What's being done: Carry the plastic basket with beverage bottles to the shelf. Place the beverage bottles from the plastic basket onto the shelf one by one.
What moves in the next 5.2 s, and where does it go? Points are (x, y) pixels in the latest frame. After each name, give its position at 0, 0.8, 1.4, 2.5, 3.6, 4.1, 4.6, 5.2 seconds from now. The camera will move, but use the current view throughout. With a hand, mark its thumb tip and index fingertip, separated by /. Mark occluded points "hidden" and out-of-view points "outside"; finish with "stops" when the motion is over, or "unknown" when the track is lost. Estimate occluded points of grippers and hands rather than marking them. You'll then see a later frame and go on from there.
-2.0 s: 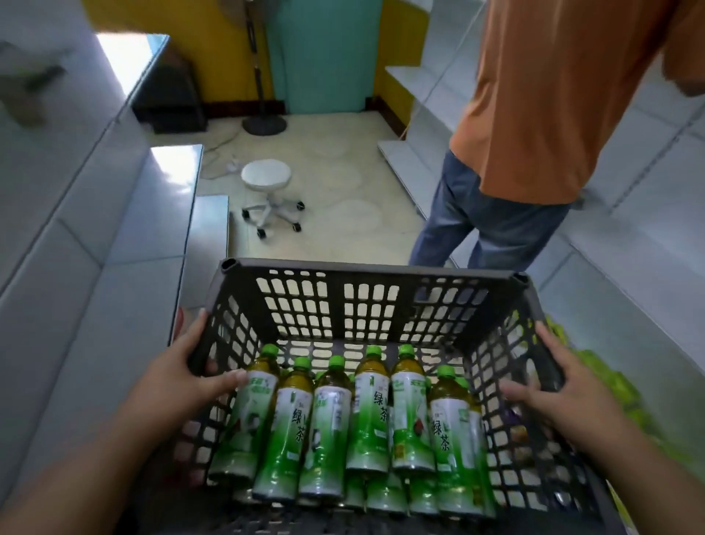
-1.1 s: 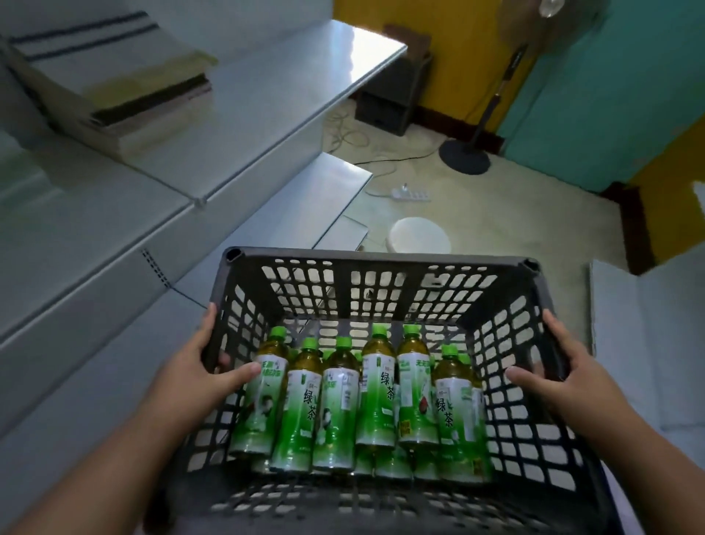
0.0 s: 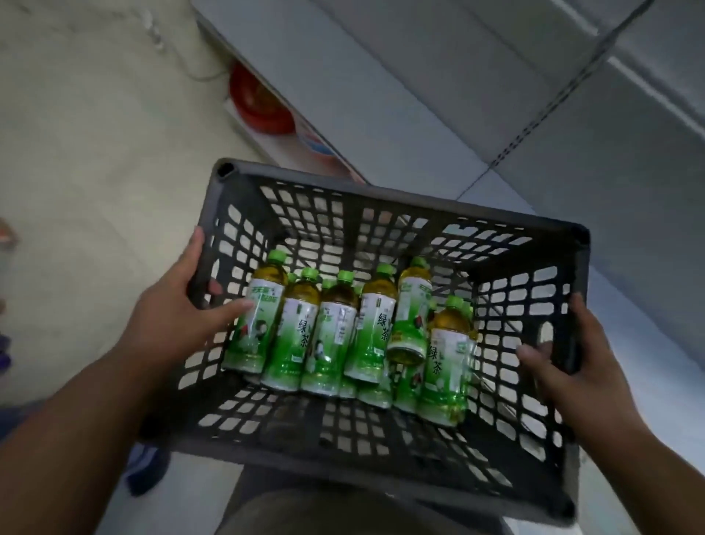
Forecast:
black plastic basket: (380, 336) (335, 382) (330, 368) (339, 366) stops
green tea bottle: (256, 314) (294, 439) (304, 420) (296, 410) (500, 386) (583, 298) (542, 252) (538, 191)
green tea bottle: (293, 331) (312, 419) (314, 401) stops
green tea bottle: (332, 335) (327, 397) (326, 380) stops
green tea bottle: (372, 324) (337, 368) (334, 355) stops
green tea bottle: (411, 311) (345, 343) (341, 335) (336, 331) stops
green tea bottle: (447, 361) (379, 345) (369, 334) (361, 327) stops
left hand: (251, 299)/(195, 223) (280, 433)/(232, 434) (285, 412)/(249, 415) (305, 414)/(251, 421) (495, 392)/(449, 343) (562, 312)/(528, 257) (524, 270)/(488, 224) (517, 266)/(484, 227)
right hand: (516, 350)/(579, 285) (379, 334)/(374, 295) (370, 325)/(363, 295) (277, 406)/(286, 388) (486, 396)/(498, 354) (569, 295)/(598, 267) (522, 257)/(549, 232) (522, 207)/(550, 180)

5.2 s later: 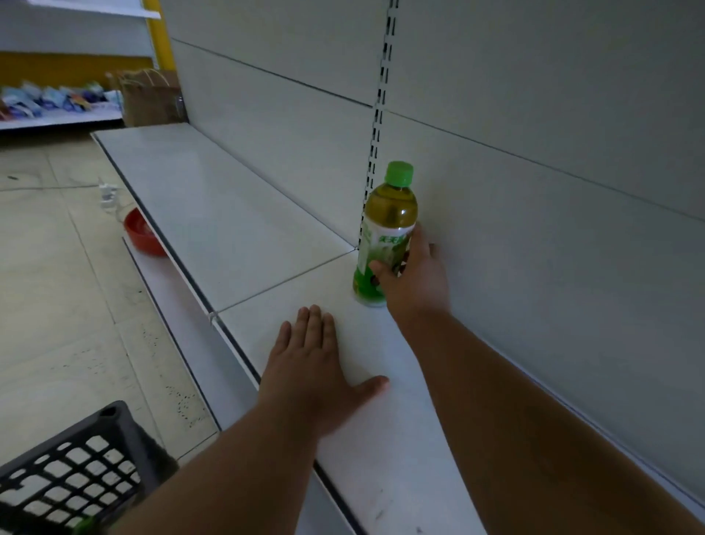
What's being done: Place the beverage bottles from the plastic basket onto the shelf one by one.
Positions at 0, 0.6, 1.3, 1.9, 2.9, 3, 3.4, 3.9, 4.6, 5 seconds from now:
green tea bottle: outside outside outside outside outside outside hidden (523, 382) (437, 306) (424, 247)
left hand: (383, 374)/(324, 305) (374, 367)/(322, 297) outside outside outside outside outside (471, 496)/(395, 349) (442, 410)/(378, 331) (441, 411)/(376, 331)
right hand: (372, 266)/(406, 227) (340, 291)/(370, 263) outside outside outside outside unknown

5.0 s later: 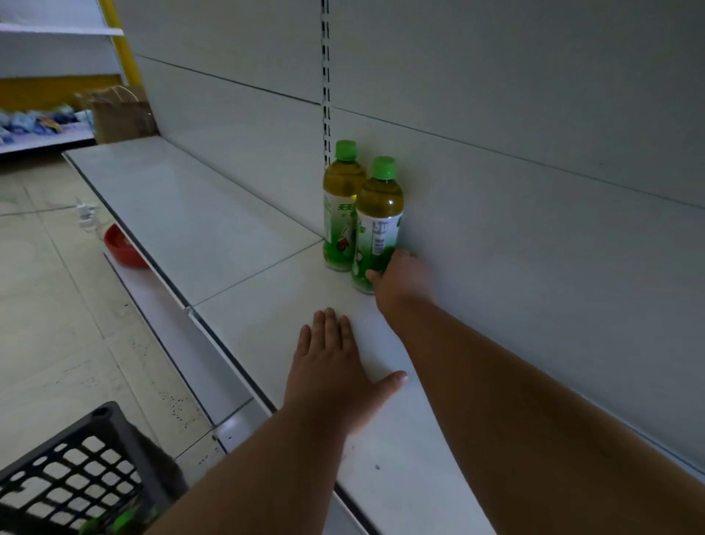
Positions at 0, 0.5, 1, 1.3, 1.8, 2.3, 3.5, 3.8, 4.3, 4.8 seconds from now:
green tea bottle: outside outside outside outside outside outside (394, 274) (407, 272) (412, 237) (410, 242)
left hand: (400, 369)/(340, 307) (394, 367)/(341, 305) outside outside outside outside (374, 347)/(317, 276) (382, 345)/(333, 294) (380, 345)/(334, 294) (147, 463)/(117, 408)
right hand: (370, 269)/(392, 261) (364, 301)/(388, 270) outside/(41, 429) outside outside outside (375, 294)/(408, 220) (378, 308)/(429, 268) (393, 270)/(423, 265) (157, 387)/(179, 316)

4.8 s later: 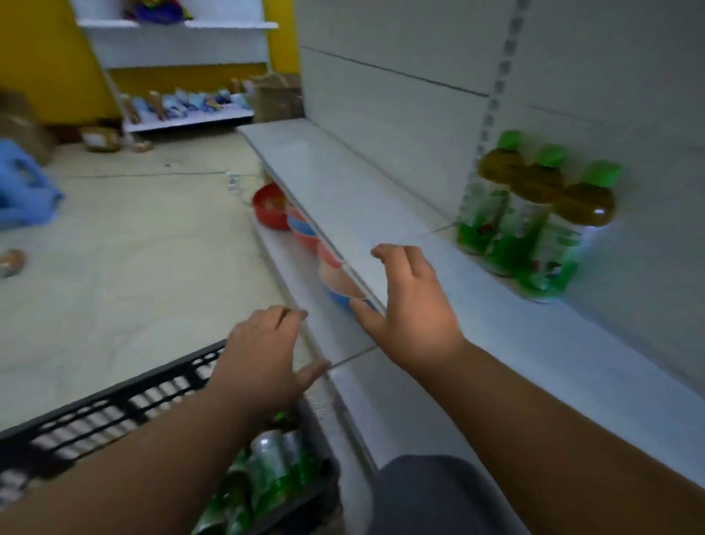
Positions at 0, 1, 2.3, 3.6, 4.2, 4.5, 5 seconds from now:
green tea bottle: hidden (196, 484) (297, 279) (588, 263) stops
left hand: (334, 359)/(304, 319) outside/(29, 523) (304, 430)/(254, 331) (587, 379)/(527, 314) (431, 347)/(395, 293) (157, 428)/(121, 367) (164, 502)/(128, 485)
right hand: (355, 305)/(372, 257) (136, 511)/(193, 455) (234, 342)/(279, 262) (592, 306)/(626, 300) (449, 340)/(467, 283) (168, 430)/(172, 348) (188, 481)/(209, 432)

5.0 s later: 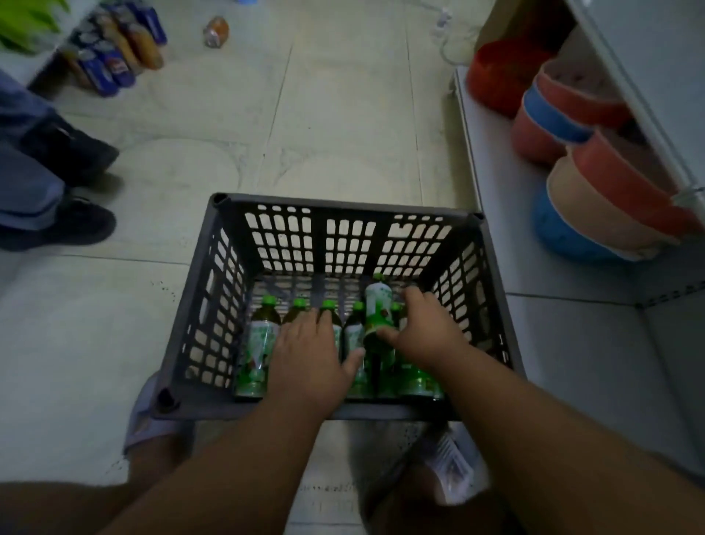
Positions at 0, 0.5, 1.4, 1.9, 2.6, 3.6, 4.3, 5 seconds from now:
green tea bottle: (378, 314) (377, 320) outside hidden outside hidden hidden hidden
green tea bottle: (416, 359) (416, 359) (416, 359) (416, 359) (416, 359) (416, 359) (416, 359) (408, 336)
left hand: (365, 340)/(328, 303) (366, 339)/(315, 291) (633, 448)/(540, 280) outside outside outside (391, 324)/(359, 285) (394, 338)/(346, 289)
right hand: (376, 331)/(399, 296) (356, 308)/(385, 280) (675, 342)/outside unknown

